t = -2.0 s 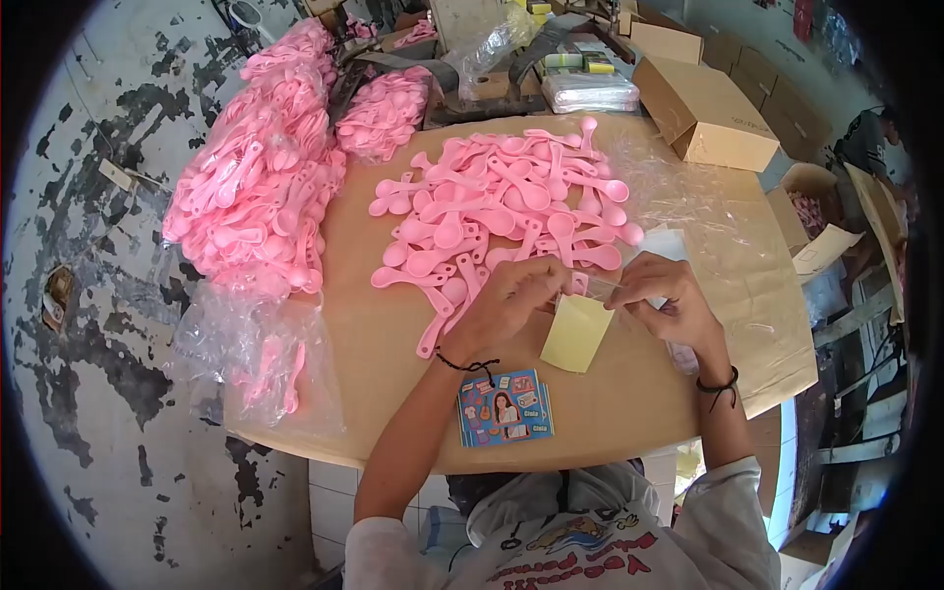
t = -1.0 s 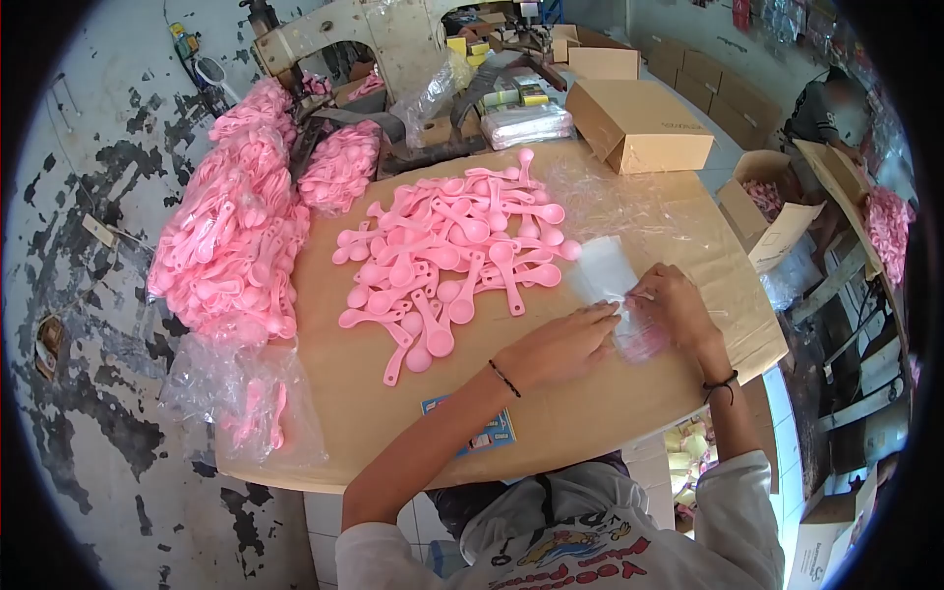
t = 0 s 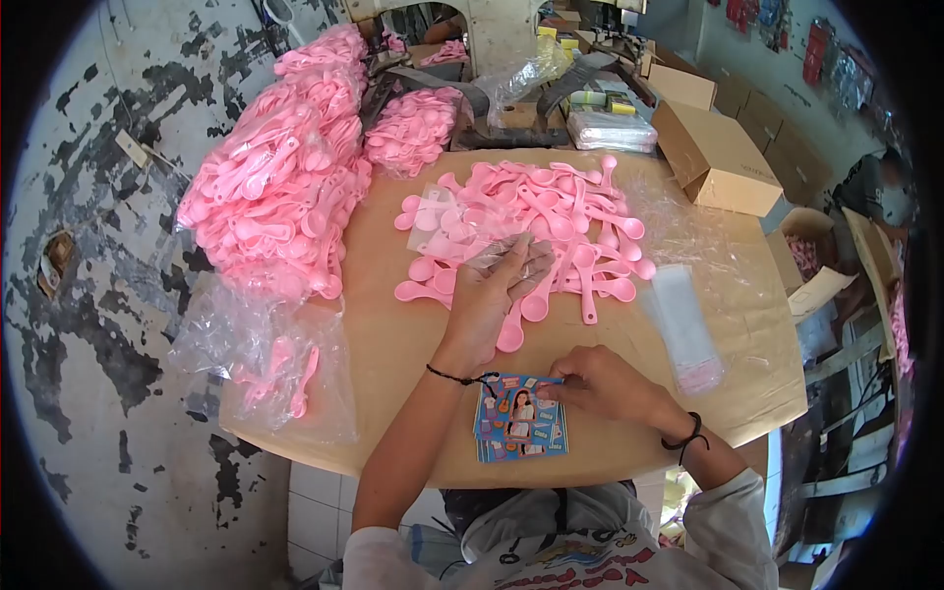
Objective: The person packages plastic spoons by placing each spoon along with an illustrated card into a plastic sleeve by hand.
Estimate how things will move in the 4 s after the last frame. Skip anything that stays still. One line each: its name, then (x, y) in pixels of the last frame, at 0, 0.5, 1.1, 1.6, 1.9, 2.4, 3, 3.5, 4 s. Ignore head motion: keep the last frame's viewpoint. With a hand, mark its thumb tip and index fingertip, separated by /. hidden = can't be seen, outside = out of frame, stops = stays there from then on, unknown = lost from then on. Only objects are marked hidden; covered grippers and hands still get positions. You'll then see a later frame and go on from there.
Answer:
clear plastic sleeve: (469, 236) (492, 252) (545, 254) (483, 262) (493, 263) (525, 281) (583, 300) (597, 322) (600, 338)
blue illustrated card with yellow back: (521, 412) (588, 273) (573, 282) (470, 261) (480, 263) (507, 281) (580, 314) (591, 340) (592, 353)
pink plastic spoon: hidden hidden hidden hidden (597, 287) (567, 298) (588, 293) hidden hidden
left hand: (520, 242)/(530, 234) (528, 243)/(544, 236) (588, 289)/(594, 264) (528, 264)/(525, 229) (539, 267)/(527, 229) (529, 276)/(553, 246) (605, 330)/(596, 286) (583, 289)/(593, 280) (591, 306)/(594, 299)
right hand: (549, 396)/(557, 383) (604, 288)/(595, 291) (592, 293)/(581, 286) (583, 304)/(586, 295) (588, 295)/(594, 278) (587, 309)/(581, 303) (602, 244)/(607, 237) (622, 281)/(619, 267) (616, 302)/(618, 285)

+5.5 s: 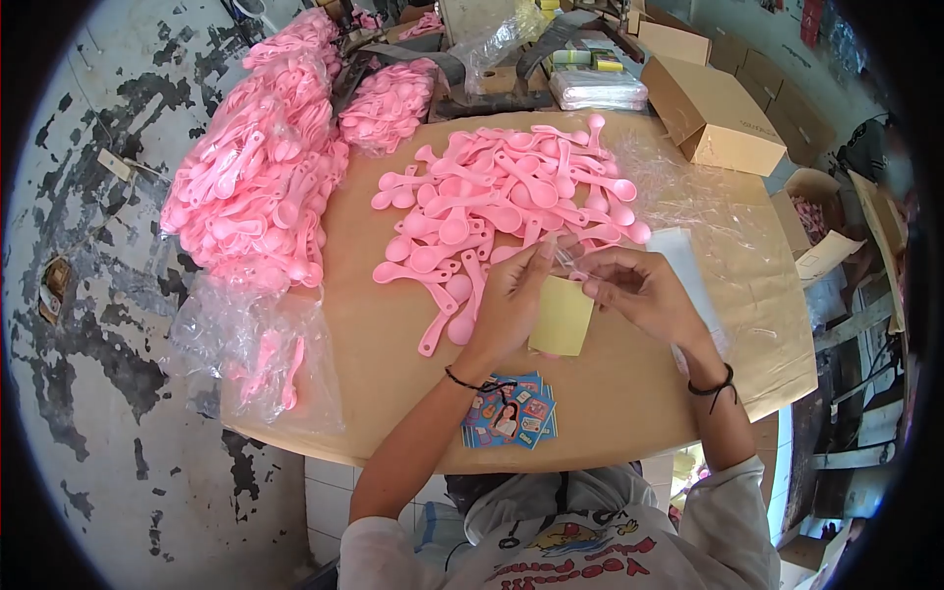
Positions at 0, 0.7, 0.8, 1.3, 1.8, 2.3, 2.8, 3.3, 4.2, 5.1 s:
clear plastic sleeve: (562, 299) (572, 322) (571, 323) (730, 410) hidden hidden hidden hidden hidden hidden
blue illustrated card with yellow back: (561, 316) (569, 326) (568, 327) (728, 416) hidden hidden hidden hidden hidden hidden
clear plastic sleeve: hidden hidden hidden hidden (699, 327) (698, 322) (572, 248) (435, 223) (377, 215) (483, 251)
blue illustrated card with yellow back: (509, 413) (509, 413) (509, 413) (509, 413) (509, 413) (509, 413) (509, 413) (509, 413) (532, 290) (525, 275)
clear plastic sleeve: hidden hidden hidden hidden hidden hidden (587, 279) (547, 289) (549, 361) (549, 361)
left hand: (552, 242)/(576, 245) (556, 286)/(567, 293) (554, 283)/(564, 290) (579, 297)/(587, 242) (667, 350)/(679, 326) (669, 353)/(676, 331) (555, 220)/(588, 220) (472, 239)/(469, 252) (444, 220)/(454, 213) (497, 230)/(531, 224)
right hand: (584, 288)/(579, 275) (625, 303)/(602, 300) (626, 302)/(602, 299) (744, 386)/(739, 358) (697, 304)/(699, 291) (709, 295)/(708, 285) (604, 274)/(614, 217) (551, 307)/(559, 311) (539, 303)/(535, 294) (545, 281)/(546, 288)

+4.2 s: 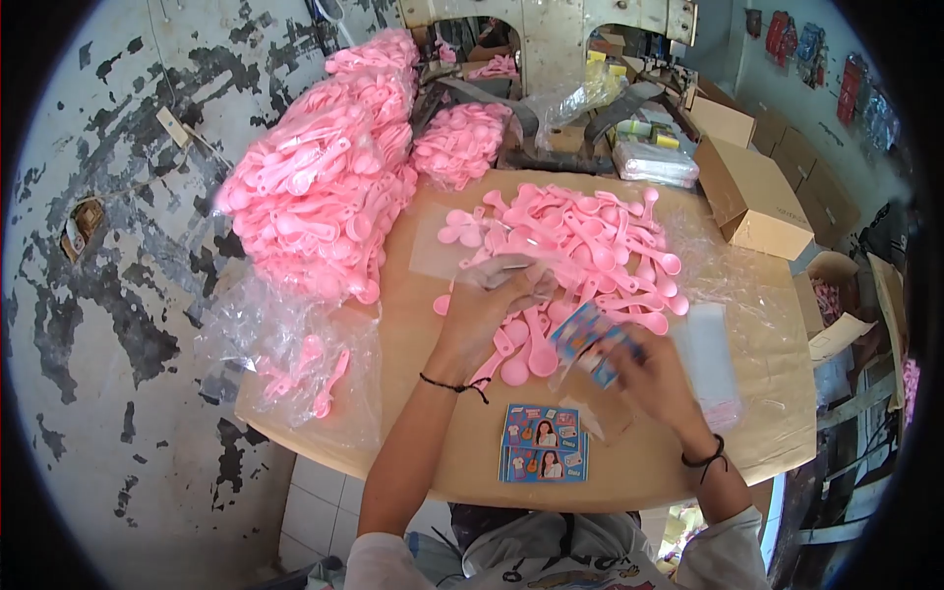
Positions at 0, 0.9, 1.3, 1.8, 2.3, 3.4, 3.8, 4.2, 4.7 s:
clear plastic sleeve: (469, 251) (558, 302) (503, 280) (506, 279) (535, 294) (588, 336) (593, 353) (603, 345) (587, 342)
blue illustrated card with yellow back: (592, 344) (587, 331) (486, 278) (494, 278) (518, 298) (585, 356) (588, 371) (600, 362) (578, 363)
pink plastic spoon: hidden hidden (614, 258) (643, 283) (580, 284) (596, 319) (605, 341) (611, 326) (601, 321)
left hand: (533, 269)/(538, 263) (578, 286)/(601, 286) (531, 278)/(529, 255) (533, 271)/(530, 236) (529, 285)/(563, 260) (570, 294)/(583, 288) (581, 326)/(595, 317) (586, 307)/(602, 294) (582, 309)/(592, 305)
right hand: (599, 355)/(595, 347) (606, 337)/(604, 343) (612, 259)/(613, 269) (630, 283)/(625, 279) (592, 263)/(592, 266) (610, 280)/(607, 268) (606, 309)/(609, 298) (651, 239)/(653, 231) (726, 281)/(723, 261)

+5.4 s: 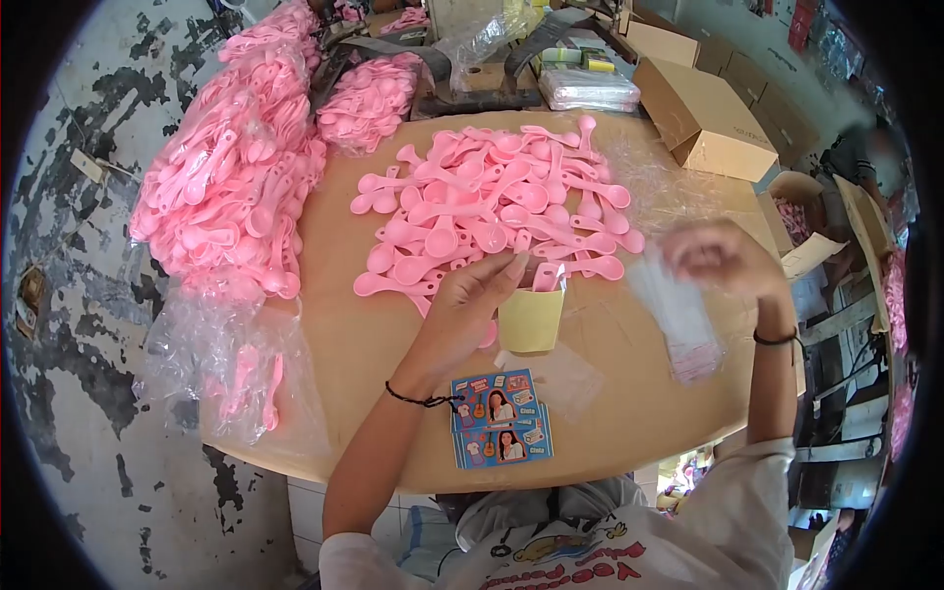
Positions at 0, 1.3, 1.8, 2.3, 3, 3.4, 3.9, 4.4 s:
clear plastic sleeve: (533, 305) (539, 313) (534, 313) (553, 329) (547, 332) (566, 337) (555, 350) (571, 344)
blue illustrated card with yellow back: (531, 320) (536, 330) (532, 327) (551, 343) (544, 350) (564, 346) (553, 356) (569, 352)
pink plastic spoon: (543, 282) (548, 287) (546, 288) (571, 302) (562, 302) (576, 296) (573, 316) hidden
left hand: (516, 264)/(533, 256) (522, 268)/(541, 265) (521, 273)/(539, 267) (546, 284)/(565, 271) (536, 275)/(558, 269) (546, 297)/(557, 277) (530, 310)/(560, 316) (552, 303)/(542, 260)
right hand: (686, 275)/(664, 253) (747, 265)/(732, 239) (752, 255)/(735, 251) (596, 314)/(587, 269) (573, 307)/(559, 288) (593, 303)/(577, 282) (611, 332)/(584, 330) (611, 322)/(604, 302)

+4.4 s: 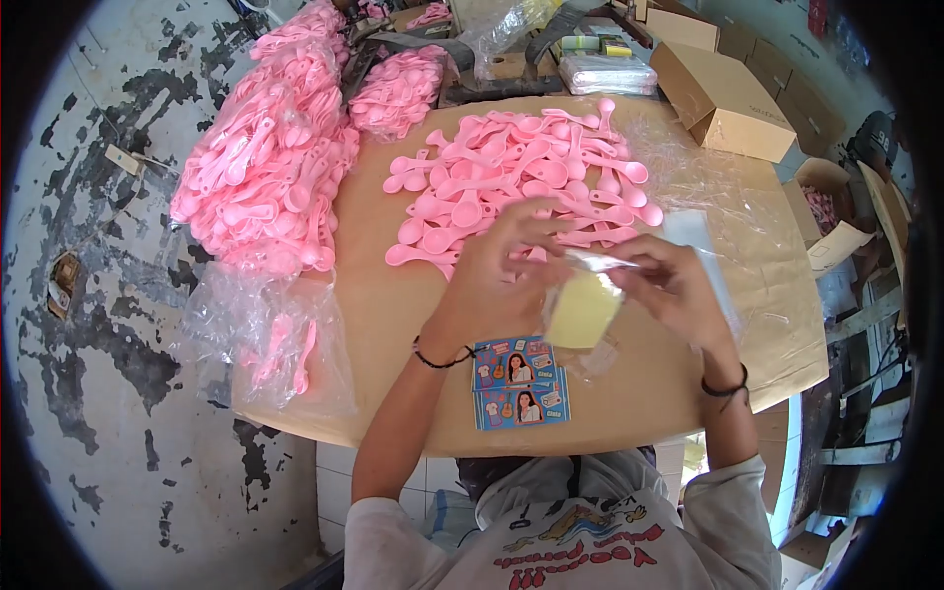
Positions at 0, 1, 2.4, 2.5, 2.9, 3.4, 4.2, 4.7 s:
clear plastic sleeve: (590, 358) (502, 241) (432, 217) (432, 217) (444, 206) (491, 227) (376, 213) (390, 217)
blue illustrated card with yellow back: (515, 364) (515, 364) (529, 230) (533, 227) (536, 249) (521, 244) (328, 219) (347, 215)
left hand: (562, 258)/(552, 219) (523, 233)/(533, 212) (454, 200)/(467, 190) (465, 195)/(477, 189) (498, 212)/(507, 203) (550, 246)/(550, 208) (371, 198)/(363, 159) (384, 197)/(380, 161)
right hand: (622, 280)/(615, 262) (529, 257)/(515, 256) (547, 236)/(535, 231) (547, 238)/(537, 230) (551, 260)/(547, 263) (554, 251)/(546, 253) (500, 259)/(480, 251) (506, 228)/(502, 216)

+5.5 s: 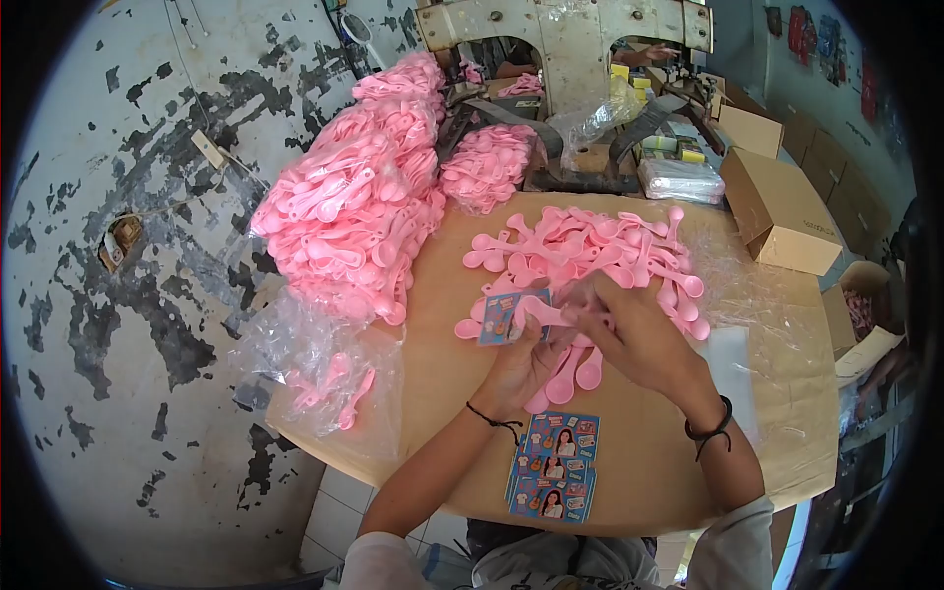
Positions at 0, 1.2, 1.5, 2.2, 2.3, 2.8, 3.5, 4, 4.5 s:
clear plastic sleeve: (528, 314) (596, 342) (583, 353) (601, 337) (605, 339) (615, 370) (636, 372) (627, 383) (645, 384)
blue illustrated card with yellow back: (512, 316) (594, 359) (572, 377) (596, 357) (599, 360) (609, 388) (631, 387) (624, 392) (641, 396)
pink plastic spoon: (550, 313) (609, 322) (598, 340) (614, 322) (619, 320) (631, 347) (647, 344) (647, 357) hidden
left hand: (525, 313)/(551, 280) (585, 293)/(596, 283) (588, 310)/(596, 297) (584, 287)/(602, 284) (584, 288)/(603, 282) (624, 312)/(644, 319) (627, 330)/(640, 321) (604, 348)/(628, 350) (632, 382)/(635, 353)
right hand: (579, 313)/(577, 302) (614, 285)/(613, 270) (614, 297)/(612, 285) (779, 258)/(776, 238) (794, 236)/(787, 211) (641, 340)/(638, 331) (664, 339)/(655, 324) (676, 357)/(665, 358) (666, 363)/(664, 351)

